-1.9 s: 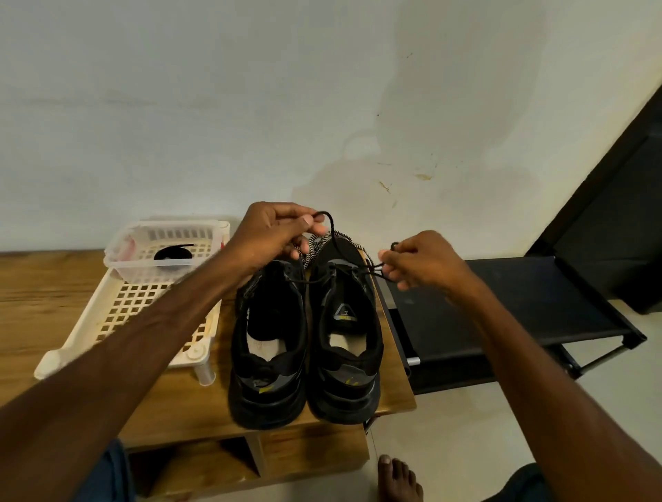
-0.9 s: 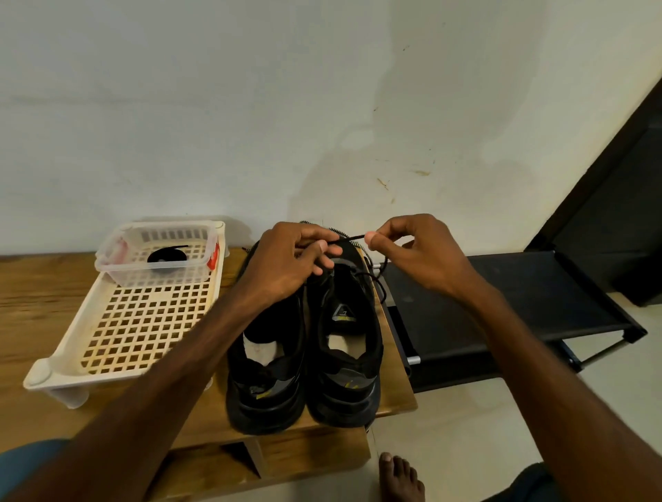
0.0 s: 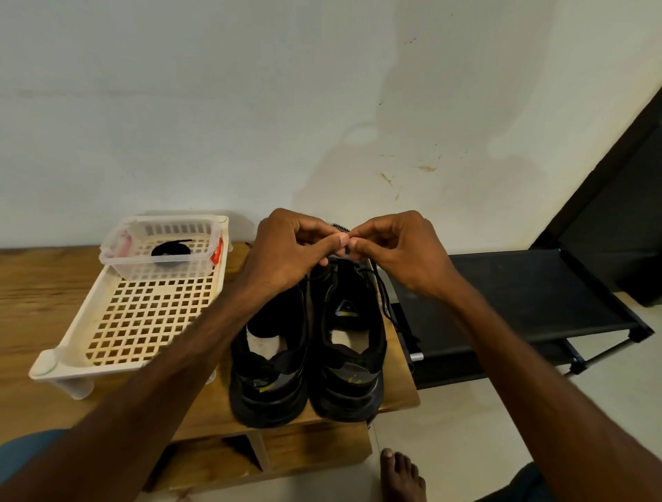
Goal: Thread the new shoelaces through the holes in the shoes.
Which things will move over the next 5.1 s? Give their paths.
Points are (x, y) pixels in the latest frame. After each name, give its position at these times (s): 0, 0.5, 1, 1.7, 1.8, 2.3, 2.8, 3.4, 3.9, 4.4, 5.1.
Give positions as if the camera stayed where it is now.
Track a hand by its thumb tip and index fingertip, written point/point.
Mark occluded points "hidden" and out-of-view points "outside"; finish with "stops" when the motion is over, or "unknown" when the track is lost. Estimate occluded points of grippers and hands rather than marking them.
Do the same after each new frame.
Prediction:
black shoelace: (374, 271) (384, 273) (331, 206) (351, 220) (354, 233) (360, 240) (349, 239) (360, 260) (350, 273) stops
left hand: (345, 234)/(344, 233) (340, 237)/(332, 260) (334, 198)/(319, 186) (276, 184)/(279, 197) (273, 198)/(270, 222) (342, 227)/(352, 230) (294, 214)/(302, 223) (362, 246)/(369, 239) (351, 268)/(346, 262) (352, 278)/(350, 276) (348, 279)/(350, 275)
right hand: (353, 242)/(348, 236) (379, 230)/(382, 232) (347, 220)/(323, 236) (376, 224)/(359, 240) (385, 232)/(364, 236) (368, 231)/(367, 232) (379, 249)/(385, 259) (363, 250)/(364, 254) (350, 278)/(352, 272) (371, 282)/(359, 273) (357, 283)/(357, 276)

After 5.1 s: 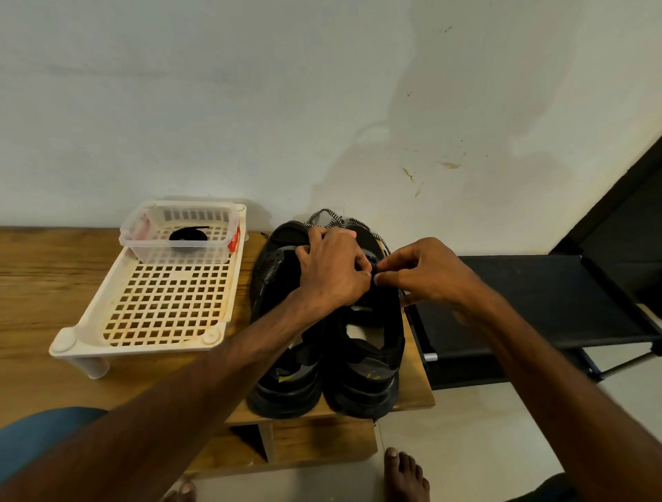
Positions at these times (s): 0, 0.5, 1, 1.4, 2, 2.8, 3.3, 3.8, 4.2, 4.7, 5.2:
black shoelace: (373, 271) (375, 270) (412, 246) (370, 246) (384, 267) (405, 267) (411, 261) (399, 274) (405, 292) (407, 265) (414, 236)
left hand: (367, 273)/(369, 269) (370, 271)/(371, 261) (364, 243)/(369, 237) (358, 200)/(355, 203) (372, 241)/(365, 238) (374, 246)/(372, 241) (384, 224)/(393, 238) (369, 253)/(371, 253) (375, 285)/(378, 284) (383, 270)/(381, 268) (339, 177)/(347, 199)
right hand: (378, 278)/(377, 271) (385, 271)/(383, 272) (464, 192)/(459, 195) (400, 245)/(396, 249) (392, 279)/(388, 280) (426, 243)/(420, 251) (430, 209)/(427, 214) (417, 289)/(428, 301) (393, 264)/(391, 262) (411, 190)/(413, 214) (449, 209)/(438, 200)

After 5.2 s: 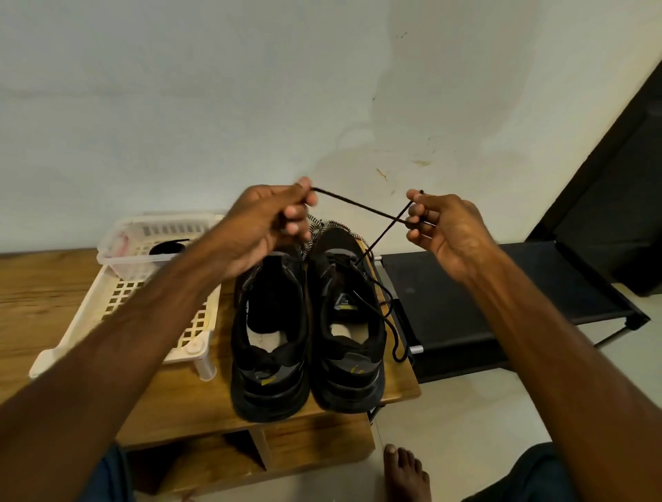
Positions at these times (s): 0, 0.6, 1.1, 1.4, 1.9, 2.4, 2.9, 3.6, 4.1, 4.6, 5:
black shoelace: (385, 233) (372, 272) (370, 268) (373, 284) (376, 282) (339, 270) (331, 265) stops
left hand: (307, 182)/(317, 203) (343, 234)/(343, 246) (313, 218)/(318, 225) (343, 243)/(334, 241) (355, 278)/(335, 260) (330, 272)/(327, 264) (320, 274)/(317, 267) (317, 275)/(325, 259) (318, 272)/(326, 259) (326, 275)/(328, 260) (323, 263)/(327, 263)
right hand: (417, 205)/(407, 197) (352, 236)/(347, 212) (371, 210)/(385, 240) (352, 248)/(353, 226) (351, 253)/(350, 248) (345, 269)/(343, 265) (342, 264)/(339, 264) (339, 268)/(337, 266) (340, 264)/(337, 261) (335, 266)/(334, 265) (344, 272)/(336, 263)

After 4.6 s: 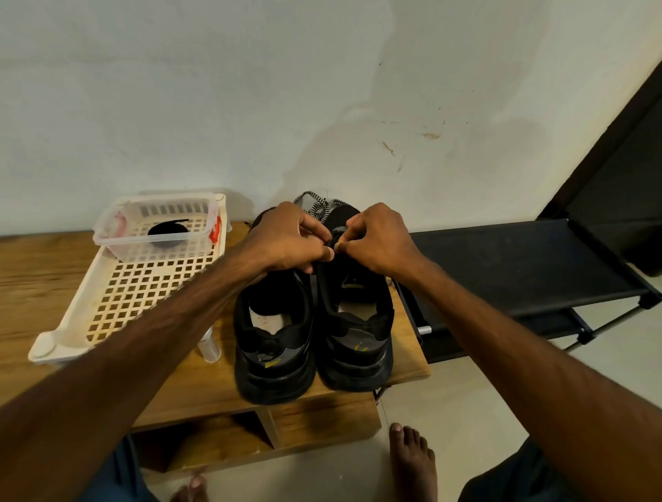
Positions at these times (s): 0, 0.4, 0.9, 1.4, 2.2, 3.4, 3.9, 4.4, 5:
black shoelace: (334, 248) (337, 244) (307, 213) (351, 205) (345, 240) (330, 221) (376, 233) (391, 202) (384, 245)
left hand: (333, 254)/(334, 239) (329, 242)/(333, 242) (255, 161)/(263, 159) (327, 228)/(327, 234) (329, 242)/(330, 240) (322, 162)/(323, 195) (300, 184)/(293, 185) (372, 191)/(383, 228) (334, 178)/(333, 197)
right hand: (341, 244)/(340, 244) (350, 252)/(342, 242) (341, 243)/(347, 250) (370, 168)/(352, 169) (356, 253)/(374, 249) (379, 252)/(370, 246) (378, 207)/(375, 219) (414, 159)/(402, 143) (403, 196)/(399, 209)

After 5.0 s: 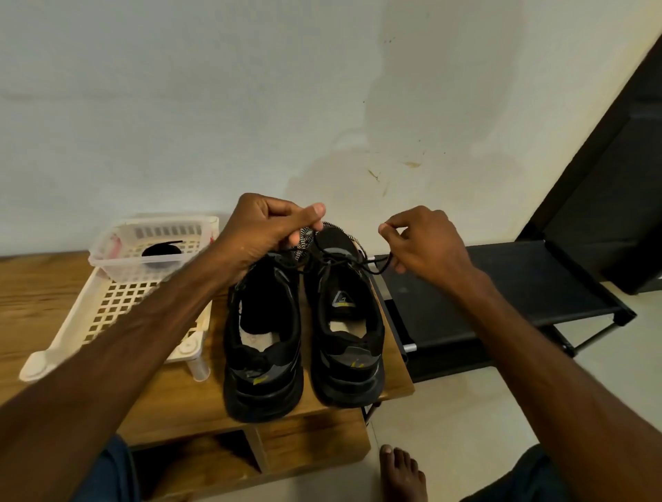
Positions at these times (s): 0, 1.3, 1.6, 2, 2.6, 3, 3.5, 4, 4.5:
black shoelace: (367, 266) (334, 253) (336, 243) (337, 254) (334, 272) (331, 270) (332, 271) (324, 264) (321, 261)
left hand: (319, 205)/(319, 222) (330, 244)/(329, 249) (333, 238)/(324, 248) (328, 265)/(327, 258) (319, 274)/(316, 275) (320, 269)/(323, 270) (325, 270)/(322, 262) (316, 255)/(317, 271) (309, 257)/(313, 264)
right hand: (385, 221)/(381, 233) (334, 258)/(327, 244) (340, 238)/(334, 238) (344, 253)/(341, 247) (341, 267)/(335, 265) (340, 272)/(332, 269) (337, 272)/(333, 266) (329, 269)/(326, 266) (328, 263)/(344, 276)

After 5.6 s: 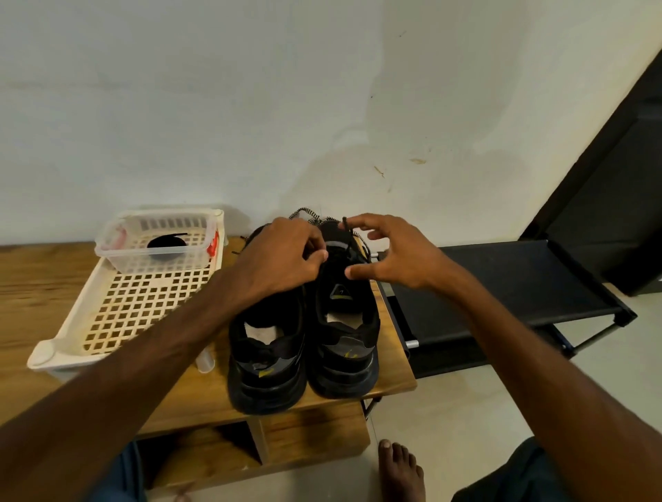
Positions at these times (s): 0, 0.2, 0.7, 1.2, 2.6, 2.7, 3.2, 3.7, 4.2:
black shoelace: (349, 238) (345, 248) (314, 246) (331, 254) (327, 254) (328, 253) (325, 253) (331, 233) (325, 210)
left hand: (323, 254)/(327, 251) (316, 254)/(320, 255) (281, 168)/(290, 176) (317, 249)/(315, 250) (311, 253)/(317, 238) (310, 248)/(311, 240) (308, 249)/(304, 253) (360, 189)/(364, 190) (268, 185)/(271, 186)
right hand: (345, 271)/(341, 223) (348, 278)/(343, 235) (348, 278)/(358, 261) (349, 273)/(369, 278) (349, 277)/(367, 278) (348, 276)/(366, 277) (346, 277)/(363, 278) (343, 220)/(330, 210) (375, 225)/(359, 233)

